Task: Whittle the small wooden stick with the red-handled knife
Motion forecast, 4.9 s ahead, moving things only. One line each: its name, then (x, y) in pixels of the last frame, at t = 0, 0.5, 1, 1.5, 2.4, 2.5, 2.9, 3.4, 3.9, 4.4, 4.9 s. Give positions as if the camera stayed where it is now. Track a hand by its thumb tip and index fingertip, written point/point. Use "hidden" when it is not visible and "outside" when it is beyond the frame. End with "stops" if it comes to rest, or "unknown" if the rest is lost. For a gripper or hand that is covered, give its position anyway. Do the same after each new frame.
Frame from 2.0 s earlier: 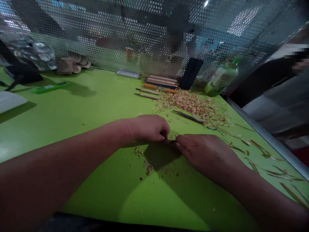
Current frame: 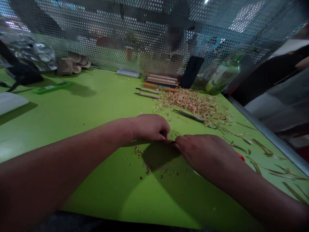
small wooden stick: (168, 142) (168, 142) (172, 143) (160, 101) (167, 93) (167, 93) (170, 92) (172, 90) (171, 91) (174, 91) (175, 91)
red-handled utility knife: (204, 148) (204, 148) (208, 119) (224, 133) (182, 111) (184, 110) (185, 111) (185, 111) (187, 112) (188, 113) (190, 114)
left hand: (163, 141)/(163, 141) (164, 141)/(162, 140) (161, 141)/(162, 140) (164, 102)/(163, 105) (170, 97)/(172, 99) (169, 99)/(171, 101) (172, 99)/(177, 102) (174, 98)/(176, 102) (179, 99)/(178, 102) (180, 105)/(168, 110) (180, 105)/(167, 110)
right hand: (182, 145)/(185, 153) (181, 145)/(185, 152) (201, 120)/(203, 127) (210, 108)/(199, 108) (177, 112)/(175, 115) (178, 112)/(176, 110) (180, 114)/(175, 102) (181, 114)/(177, 102) (181, 113)/(177, 103) (181, 115)/(176, 110) (182, 116)/(179, 108)

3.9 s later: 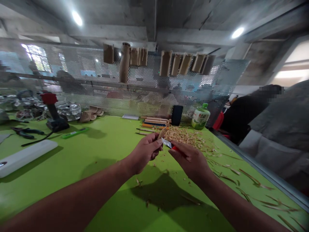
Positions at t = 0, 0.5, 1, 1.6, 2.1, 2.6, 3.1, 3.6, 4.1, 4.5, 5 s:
left hand: (165, 141)/(165, 142) (167, 145)/(160, 148) (167, 145)/(159, 148) (168, 146)/(161, 148) (169, 146)/(162, 148) (168, 146)/(162, 148) (169, 147)/(159, 148) (168, 146)/(159, 149) (168, 144)/(162, 150) stops
right hand: (170, 150)/(167, 142) (170, 151)/(167, 147) (171, 152)/(169, 146) (172, 152)/(170, 146) (173, 152)/(171, 146) (173, 153)/(171, 146) (172, 153)/(170, 146) (172, 153)/(171, 146) (174, 153)/(173, 144) (173, 152)/(170, 144) (172, 153)/(169, 145)

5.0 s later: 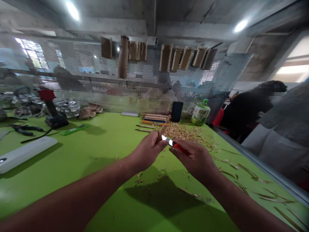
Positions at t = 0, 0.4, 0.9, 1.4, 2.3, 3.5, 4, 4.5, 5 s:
red-handled utility knife: (177, 146) (177, 147) (178, 147) (178, 147) (179, 138) (177, 145) (177, 146) (178, 148) (177, 144)
left hand: (168, 140)/(162, 144) (167, 140)/(161, 144) (166, 140)/(162, 144) (167, 140)/(164, 144) (168, 140)/(166, 141) (166, 140)/(167, 139) (169, 141)/(167, 141) (167, 140)/(160, 146) (168, 140)/(164, 143)
right hand: (172, 148)/(169, 141) (171, 148)/(169, 141) (173, 149)/(172, 140) (174, 149)/(174, 139) (177, 140)/(180, 149) (171, 147)/(169, 145) (171, 148)/(170, 141) (173, 149)/(173, 140) (172, 146)/(172, 149)

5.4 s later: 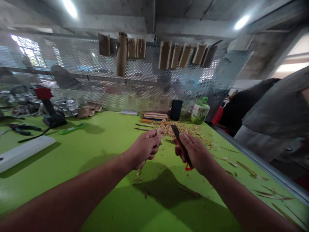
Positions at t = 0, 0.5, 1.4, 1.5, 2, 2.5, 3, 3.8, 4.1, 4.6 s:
small wooden stick: (158, 133) (156, 131) (153, 129) (153, 129) (166, 139) (168, 142) (167, 141) (166, 143) (160, 135) (159, 130)
red-handled utility knife: (182, 146) (175, 140) (177, 141) (177, 142) (179, 144) (181, 145) (177, 140) (179, 139) (181, 139) (178, 141)
left hand: (163, 137)/(162, 139) (159, 129)/(162, 139) (160, 130)/(155, 138) (160, 133)/(155, 138) (170, 149)/(169, 147) (168, 150)/(165, 150) (165, 149)/(163, 151) (170, 145)/(166, 150) (163, 138)/(163, 140) (164, 137)/(164, 139)
right hand: (178, 135)/(175, 145) (175, 140)/(174, 148) (175, 143)/(174, 150) (174, 144)/(174, 150) (169, 142)/(168, 141) (170, 143)/(170, 146) (169, 143)/(172, 150) (171, 141)/(171, 147) (174, 139)/(177, 145) (170, 141)/(174, 145)

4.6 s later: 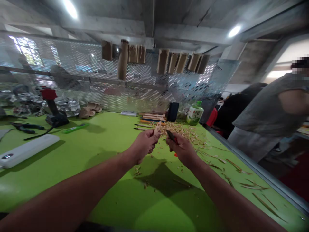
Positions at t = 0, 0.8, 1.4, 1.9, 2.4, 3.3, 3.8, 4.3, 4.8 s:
small wooden stick: (157, 130) (158, 134) (158, 135) (158, 137) (160, 131) stops
red-handled utility knife: (174, 139) (170, 138) (169, 138) (171, 149) (169, 138) (167, 139) stops
left hand: (161, 135)/(161, 137) (161, 140)/(155, 144) (163, 139)/(159, 145) (162, 140)/(155, 145) (162, 135)/(160, 141) (163, 135)/(161, 140) (167, 144)/(159, 141) (167, 142)/(158, 143) (166, 140)/(157, 144)
right hand: (167, 139)/(170, 143) (166, 140)/(169, 145) (166, 140)/(169, 145) (163, 140)/(168, 149) (166, 139)/(167, 145) (165, 140)/(168, 146) (163, 143)/(168, 149) stops

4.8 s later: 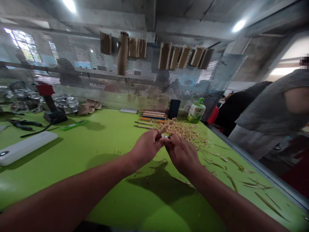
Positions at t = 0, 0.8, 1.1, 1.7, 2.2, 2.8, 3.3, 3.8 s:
small wooden stick: (162, 130) (159, 132) (159, 132) (158, 132) (155, 131) (150, 130) (145, 125) (150, 130)
red-handled utility knife: (167, 138) (166, 137) (166, 136) (172, 135) (171, 136) (167, 143) (172, 155) (172, 155)
left hand: (167, 138)/(158, 142) (166, 136)/(161, 142) (166, 135)/(161, 142) (164, 136)/(164, 138) (164, 136)/(160, 137) (160, 130)/(156, 134) (153, 128)/(151, 130) (156, 133)/(154, 137)
right hand: (165, 141)/(169, 146) (165, 140)/(169, 145) (165, 141)/(169, 145) (167, 136)/(169, 138) (166, 138)/(167, 136) (164, 140)/(166, 148) (166, 133)/(168, 128) (169, 109)/(181, 110)

